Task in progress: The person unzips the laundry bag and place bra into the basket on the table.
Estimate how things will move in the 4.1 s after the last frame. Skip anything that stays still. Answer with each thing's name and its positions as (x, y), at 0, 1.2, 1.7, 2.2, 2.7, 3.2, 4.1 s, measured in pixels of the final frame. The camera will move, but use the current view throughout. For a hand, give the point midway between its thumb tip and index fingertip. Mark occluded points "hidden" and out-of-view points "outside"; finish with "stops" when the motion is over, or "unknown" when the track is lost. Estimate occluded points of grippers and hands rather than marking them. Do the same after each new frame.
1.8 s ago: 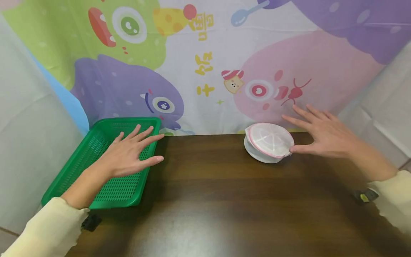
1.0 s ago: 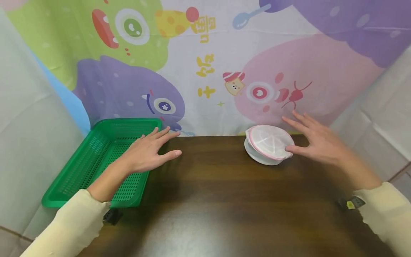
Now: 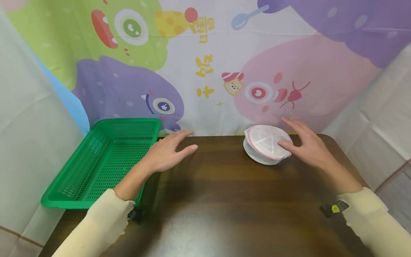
left hand: (194, 138) (200, 138) (206, 139) (205, 140) (205, 140) (212, 151) (208, 147)
right hand: (274, 131) (272, 132) (272, 132) (273, 135) (273, 138) (272, 139) (268, 141)

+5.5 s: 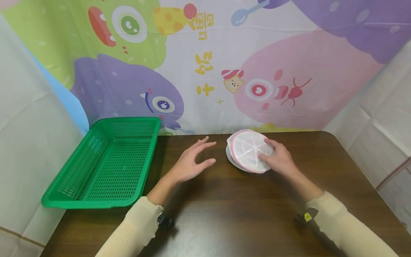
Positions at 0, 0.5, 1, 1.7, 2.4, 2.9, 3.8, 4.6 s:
round white mesh laundry bag with pink zipper: (249, 151) (247, 152) (243, 154) (243, 154) (241, 156) (238, 157) (230, 163) (231, 163)
left hand: (213, 150) (216, 151) (217, 150) (225, 149) (223, 154) (220, 156) (214, 160) (211, 150)
right hand: (257, 146) (255, 148) (250, 149) (249, 149) (247, 149) (244, 150) (237, 155) (239, 155)

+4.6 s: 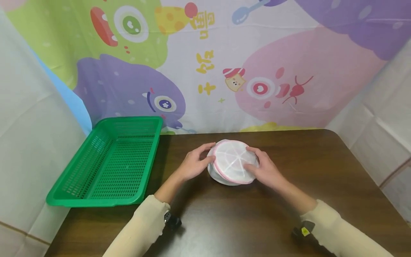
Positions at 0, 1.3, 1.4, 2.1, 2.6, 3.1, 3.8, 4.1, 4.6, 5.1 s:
left hand: (212, 149) (210, 151) (211, 151) (209, 159) (209, 154) (210, 157) (207, 160) (210, 154) (208, 160) (206, 155)

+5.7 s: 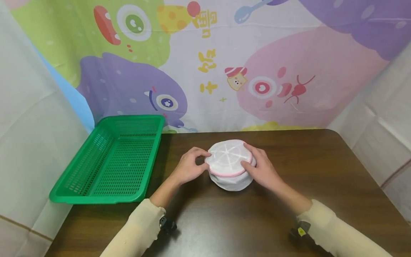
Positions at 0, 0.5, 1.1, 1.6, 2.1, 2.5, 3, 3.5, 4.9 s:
round white mesh laundry bag with pink zipper: (231, 165) (231, 164) (231, 164) (230, 166) (230, 166) (229, 165) (230, 165) (228, 164) (223, 161)

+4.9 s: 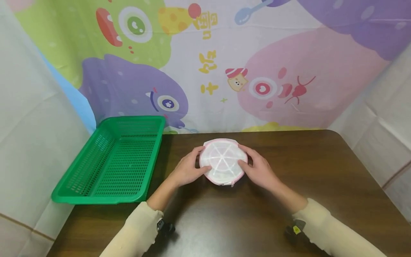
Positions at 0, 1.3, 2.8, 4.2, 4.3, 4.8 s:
left hand: (206, 156) (215, 169) (224, 176) (222, 176) (222, 177) (219, 179)
right hand: (235, 152) (245, 158) (233, 187) (233, 183) stops

